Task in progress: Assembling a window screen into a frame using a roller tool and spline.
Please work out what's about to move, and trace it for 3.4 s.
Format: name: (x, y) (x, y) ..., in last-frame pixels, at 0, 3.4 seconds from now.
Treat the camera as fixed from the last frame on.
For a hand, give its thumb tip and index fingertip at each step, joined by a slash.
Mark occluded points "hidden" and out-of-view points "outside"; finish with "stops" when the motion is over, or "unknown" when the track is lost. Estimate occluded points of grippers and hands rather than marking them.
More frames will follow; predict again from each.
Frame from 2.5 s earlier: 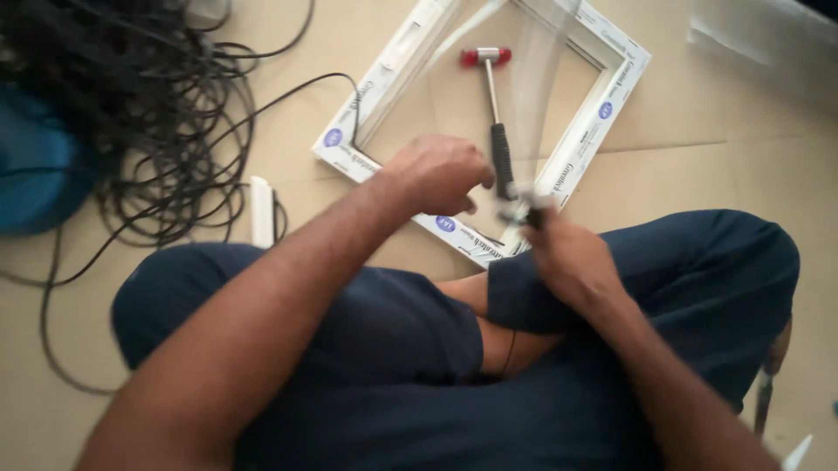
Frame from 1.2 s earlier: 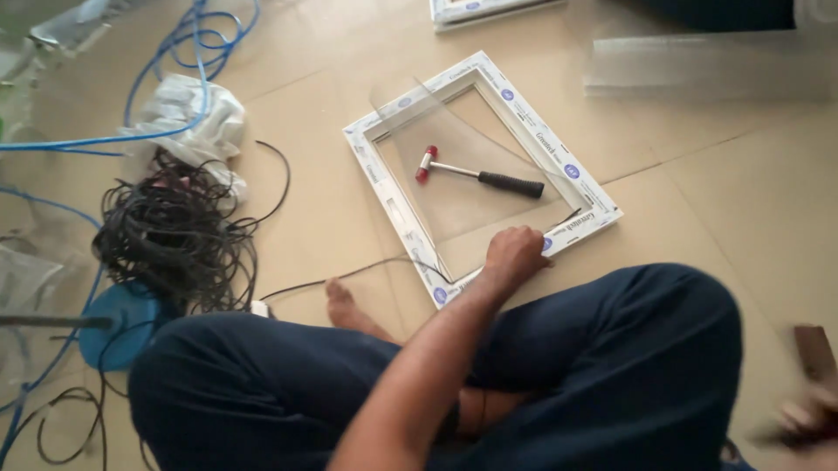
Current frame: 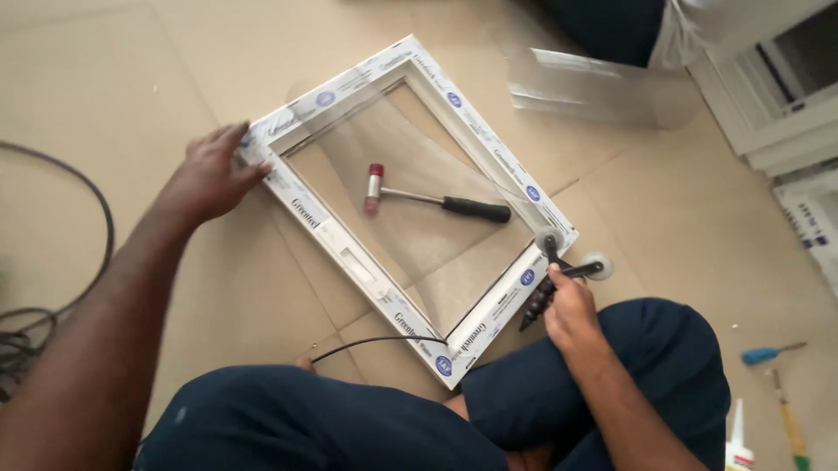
black two-wheel spline roller: (558, 273) (564, 198)
right hand: (550, 265)/(549, 269) (551, 206)/(583, 195)

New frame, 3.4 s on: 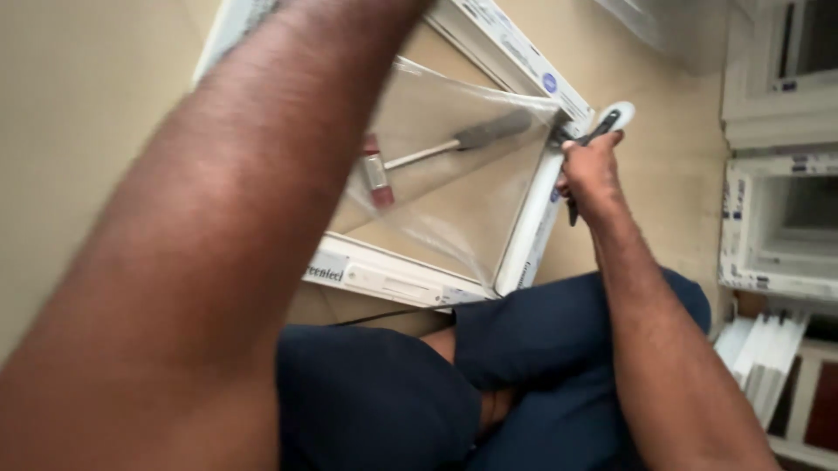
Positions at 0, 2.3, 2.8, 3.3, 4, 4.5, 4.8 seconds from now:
white window frame: hidden hidden (418, 125) (424, 115) (447, 134) (429, 84) (385, 71)
black two-wheel spline roller: (583, 144) (547, 213) (576, 236) (742, 287) hidden hidden hidden
red-tipped mallet with black handle: (448, 147) (448, 147) (448, 147) (448, 147) (448, 147) (448, 147) (413, 104)
right hand: (568, 150)/(602, 144) (532, 215)/(561, 201) (568, 225)/(579, 219) (743, 283)/(732, 267) unknown

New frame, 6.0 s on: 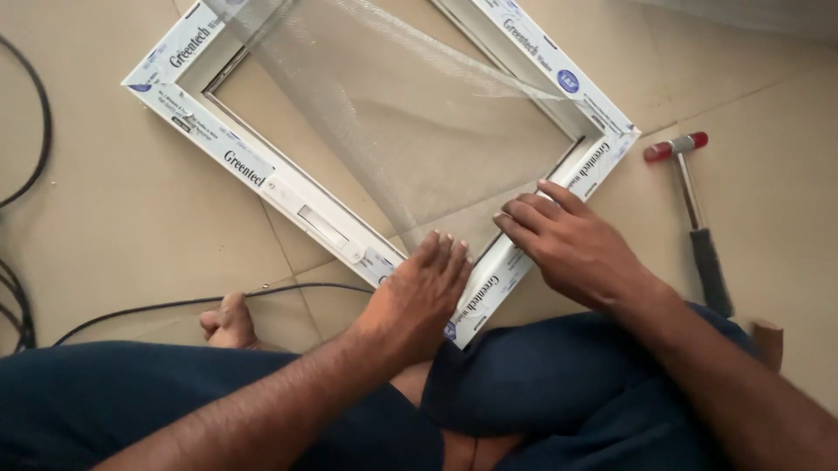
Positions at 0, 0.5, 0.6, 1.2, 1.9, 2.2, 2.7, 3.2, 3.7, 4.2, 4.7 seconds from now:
white window frame: (380, 109) (346, 98) (346, 101) (345, 96) (350, 110) (350, 100) (414, 90) (448, 100) (491, 86) (462, 90) (465, 68)
translucent mesh screen sheet: (406, 128) (420, 121) (419, 123) (417, 113) (418, 126) (412, 115) (427, 105) (450, 109) (483, 103) (435, 108) (436, 109)
left hand: (443, 320)/(467, 256) (424, 325)/(457, 258) (428, 323)/(459, 257) (423, 317)/(456, 262) (426, 313)/(456, 259) (425, 318)/(457, 256) (451, 315)/(477, 240) (454, 303)/(487, 213) (451, 119)/(404, 42) (261, 61)/(217, 24) (230, 62)/(198, 46)
right hand: (543, 229)/(516, 206) (504, 246)/(483, 229) (499, 254)/(478, 236) (549, 196)/(517, 193) (584, 175)/(555, 159) (575, 173)/(543, 168) (520, 240)/(503, 229) (518, 255)/(505, 217) (447, 280)/(460, 216) (435, 255)/(419, 202) (445, 283)/(419, 212)

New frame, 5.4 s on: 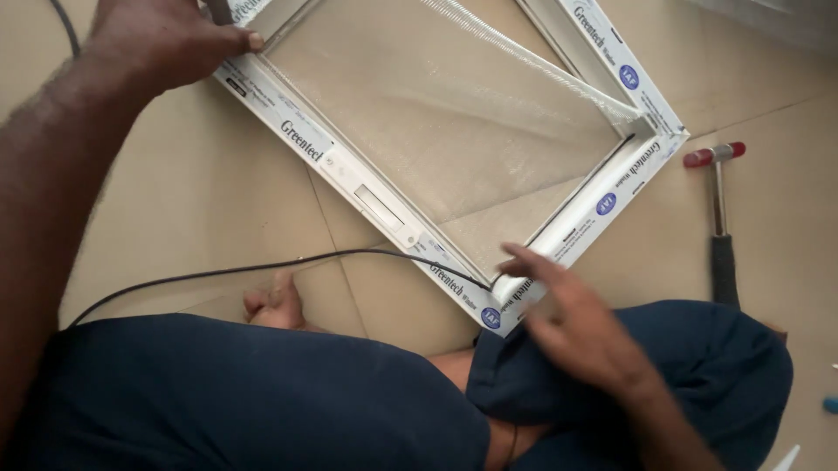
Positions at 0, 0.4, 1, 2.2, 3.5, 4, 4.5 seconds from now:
white window frame: (443, 94) (439, 93) (443, 93) (456, 97) (459, 107) (471, 111) (470, 113)
translucent mesh screen sheet: (439, 118) (440, 119) (445, 115) (452, 117) (453, 132) (465, 132) (463, 135)
black rubber spline cord: (301, 260) (301, 260) (298, 270) (308, 271) (307, 275) (316, 281) (317, 279)
left hand: (251, 42)/(215, 32) (247, 43)/(220, 43) (244, 37)/(213, 43) (255, 51)/(229, 47) (258, 46)/(227, 55) (262, 60)/(220, 47) (262, 60)/(215, 51)
right hand: (530, 303)/(515, 244) (496, 304)/(504, 293) (503, 319)/(498, 303) (494, 298)/(478, 181) (504, 322)/(493, 307) (521, 332)/(496, 311) (531, 328)/(487, 288)

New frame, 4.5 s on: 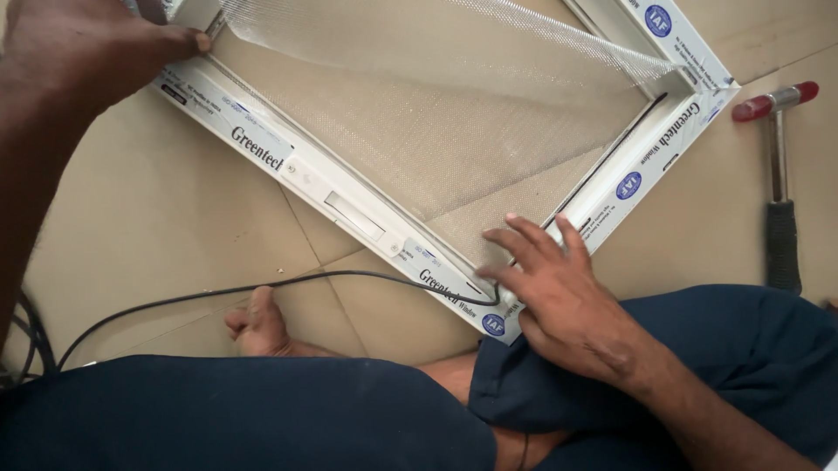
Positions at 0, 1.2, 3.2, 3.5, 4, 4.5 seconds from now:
white window frame: (441, 79) (487, 76) hidden (474, 67) (465, 71) (462, 66)
translucent mesh screen sheet: (439, 105) (471, 116) hidden (468, 93) (457, 98) (461, 95)
black two-wheel spline roller: hidden hidden outside (587, 277) (551, 278) (520, 259)
black rubber spline cord: (288, 280) (304, 260) stops
left hand: (205, 44)/(153, 39) (226, 56)/(196, 24) unknown
right hand: (528, 312)/(478, 272) (562, 286)/(519, 230) outside (585, 296)/(612, 281) (551, 304)/(573, 267) (549, 302)/(548, 252)

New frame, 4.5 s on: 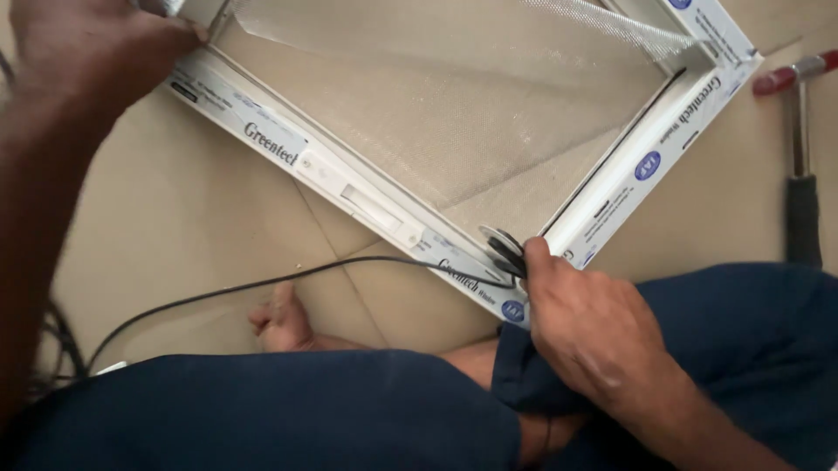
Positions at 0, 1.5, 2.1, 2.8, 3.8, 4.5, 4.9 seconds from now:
white window frame: (452, 65) (455, 61) (467, 63) (464, 60) (460, 65) (470, 60) (456, 60)
black two-wheel spline roller: (516, 259) (198, 19) (379, 146) (513, 260) (340, 145) (525, 280) (490, 247)
left hand: (205, 45)/(180, 29) (179, 28)/outside (179, 24)/(171, 1) (192, 38)/(174, 15) (175, 33)/outside (184, 41)/outside (183, 34)/outside
right hand: (546, 302)/(544, 251) (259, 80)/(258, 18) (417, 196)/(416, 135) (548, 302)/(549, 249) (377, 202)/(376, 133) (547, 315)/(546, 259) (522, 292)/(524, 237)

